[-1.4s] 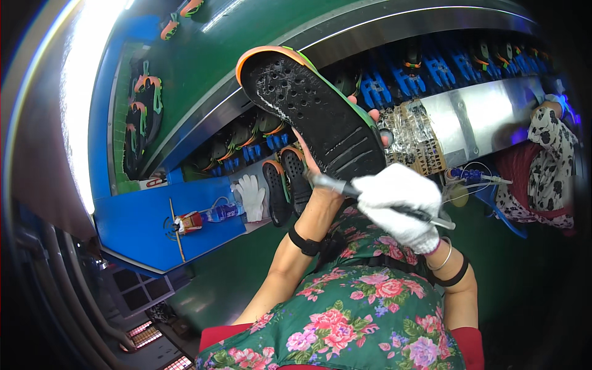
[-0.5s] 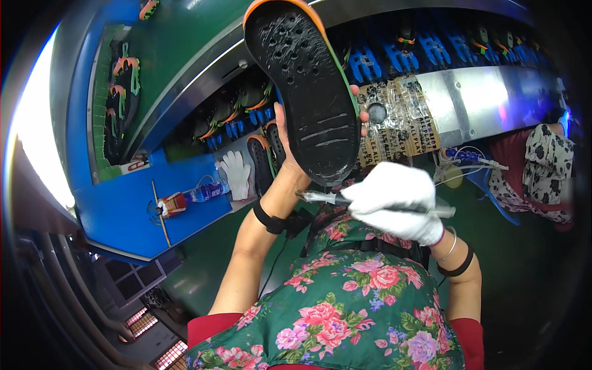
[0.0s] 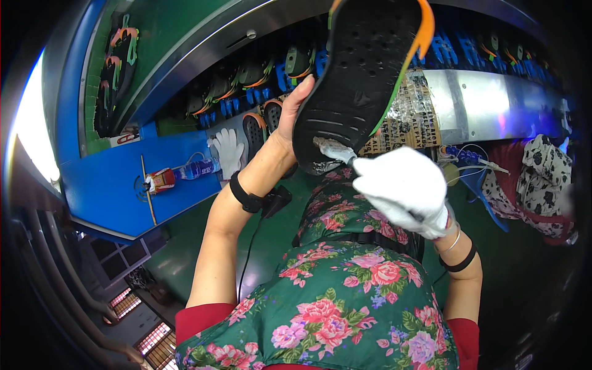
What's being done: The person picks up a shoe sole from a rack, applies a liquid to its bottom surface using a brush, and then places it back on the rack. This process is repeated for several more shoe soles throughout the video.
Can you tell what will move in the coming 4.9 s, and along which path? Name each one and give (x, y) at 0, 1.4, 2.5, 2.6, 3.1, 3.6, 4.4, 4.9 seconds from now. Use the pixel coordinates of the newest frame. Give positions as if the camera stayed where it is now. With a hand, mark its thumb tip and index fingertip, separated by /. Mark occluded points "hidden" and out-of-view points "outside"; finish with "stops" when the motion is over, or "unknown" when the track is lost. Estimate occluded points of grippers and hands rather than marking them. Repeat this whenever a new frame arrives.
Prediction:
glue brush with feed tube: (354, 161) (363, 110) (446, 139) (450, 140) (437, 124) (352, 121) (342, 66) (298, 112)
black sole with orange-green trim: hidden hidden hidden hidden (251, 9) (316, 101) (336, 118) (320, 92)
left hand: (293, 68)/(360, 75) (129, 94)/(163, 53) unknown
right hand: (369, 190)/(358, 180) (379, 124)/(379, 111) (456, 147)/(453, 136) (459, 148)/(459, 138) (449, 133)/(447, 118) (373, 142)/(372, 117) (342, 116)/(331, 88) (323, 155)/(307, 128)

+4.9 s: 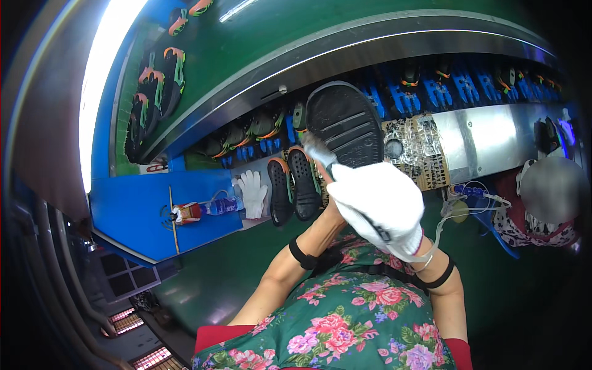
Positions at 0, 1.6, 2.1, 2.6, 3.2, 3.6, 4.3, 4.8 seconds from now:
glue brush with feed tube: (333, 166) (352, 202) (363, 200) (371, 198) (352, 207) (380, 201) (373, 212) (363, 225)
black sole with orange-green trim: (346, 143) (316, 135) (309, 134) (307, 127) (321, 119) (330, 122) (347, 130) (375, 147)
left hand: (315, 160)/(368, 150) (272, 149)/(346, 137) (288, 141)/(343, 132) (296, 142)/(348, 130) (272, 134)/(350, 115) (279, 136)/(358, 123) (285, 122)/(369, 113) (324, 113)/(380, 128)
right hand: (352, 203)/(341, 181) (367, 224)/(361, 216) (373, 221)/(374, 215) (378, 222)/(377, 213) (365, 238)/(354, 230) (389, 224)/(391, 217) (383, 234)/(377, 225) (376, 245)/(367, 238)

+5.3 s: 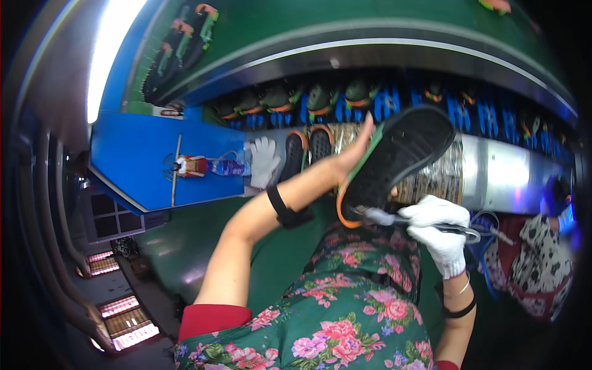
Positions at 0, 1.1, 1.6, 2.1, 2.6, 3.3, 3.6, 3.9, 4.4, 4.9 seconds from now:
glue brush with feed tube: (398, 220) (443, 142) (408, 155) (417, 157) (381, 193) (393, 204) (377, 225) (378, 213) (377, 206) (400, 166)
black sole with orange-green trim: (390, 162) (402, 161) (405, 149) (383, 119) (374, 110) (393, 121) (399, 129) (413, 138) (407, 133) (371, 154)
left hand: (366, 114)/(409, 152) (373, 155)/(413, 165) (376, 151)/(412, 164) (354, 116)/(418, 121) (341, 108)/(408, 100) (343, 111)/(414, 119) (356, 117)/(419, 127) (370, 120)/(404, 133) (363, 121)/(398, 128) (337, 148)/(376, 155)
right hand: (411, 232)/(414, 225) (438, 187)/(445, 164) (406, 198)/(403, 179) (411, 189)/(415, 179) (388, 219)/(386, 213) (402, 219)/(405, 207) (386, 242)/(387, 233) (387, 243)/(372, 233) (389, 221)/(390, 212) (409, 184)/(413, 175)

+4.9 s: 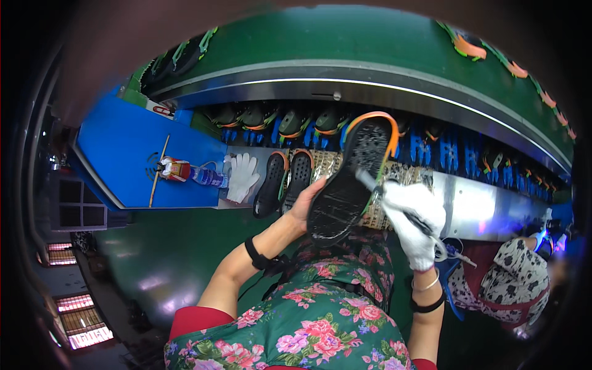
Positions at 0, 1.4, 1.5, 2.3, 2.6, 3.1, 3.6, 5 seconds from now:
glue brush with feed tube: (380, 191) (424, 227) (429, 226) (406, 185) (423, 158) (391, 173) (387, 182) (364, 211)
black sole with orange-green trim: hidden hidden (385, 78) (376, 192) (380, 194) (368, 191) (359, 175) (351, 146)
left hand: (323, 171)/(356, 181) (415, 61)/(409, 54) (372, 78)/(368, 76) (334, 164)/(385, 173) (341, 173)/(397, 180) (334, 168)/(382, 177) (323, 168)/(377, 173) (309, 142)/(372, 164)
right hand: (386, 208)/(391, 199) (432, 235)/(434, 225) (436, 233)/(437, 223) (409, 206)/(416, 197) (413, 189)/(421, 170) (386, 210)/(384, 191) (374, 224)/(375, 202) (366, 240)/(363, 227)

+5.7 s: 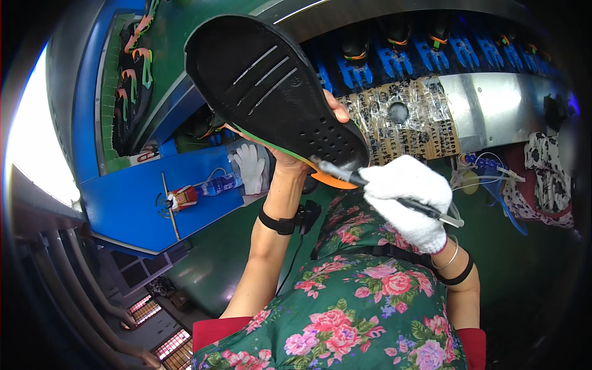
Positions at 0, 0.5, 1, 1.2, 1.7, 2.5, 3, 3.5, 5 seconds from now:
glue brush with feed tube: (357, 179) (361, 181) (352, 189) (373, 180) (379, 203) (368, 186) (363, 188) (399, 125) (378, 141)
black sole with orange-green trim: (278, 102) (276, 98) (296, 89) (302, 88) (326, 95) (369, 110) (374, 128) (367, 131) (361, 129)
left hand: (253, 123)/(325, 100) (268, 116)/(325, 96) (229, 128)/(325, 74) (232, 122)/(329, 73) (255, 106)/(363, 100) (299, 79)/(382, 96) (340, 89)/(384, 122) (342, 121)/(369, 118) (325, 133)/(374, 128)
right hand: (371, 197)/(369, 185) (376, 204)/(371, 189) (363, 215)/(360, 209) (381, 203)/(385, 193) (391, 210)/(394, 196) (381, 212)/(371, 205) (376, 211)/(368, 203) (407, 137)/(404, 122) (389, 166)/(390, 159)

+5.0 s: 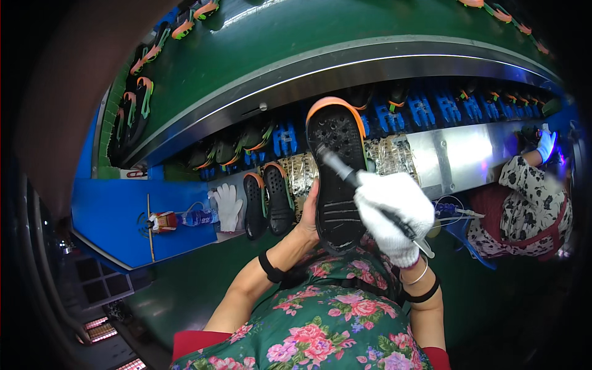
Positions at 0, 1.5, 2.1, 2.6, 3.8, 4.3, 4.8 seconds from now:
glue brush with feed tube: (353, 178) (320, 228) (326, 224) (338, 202) (337, 184) (356, 186) (351, 199)
black sole with orange-green trim: (338, 176) (298, 148) (331, 151) (334, 159) (316, 150) (157, 105) (149, 104)
left hand: (307, 177)/(349, 175) (267, 147)/(330, 132) (286, 144)/(334, 144) (297, 152)/(336, 153) (289, 154)/(349, 145) (133, 130)/(170, 88) (271, 202)/(245, 189)
right hand: (361, 199)/(362, 191) (337, 236)/(333, 225) (345, 248)/(324, 239) (349, 216)/(347, 209) (350, 194)/(349, 182) (370, 189)/(368, 177) (363, 198)/(360, 187)

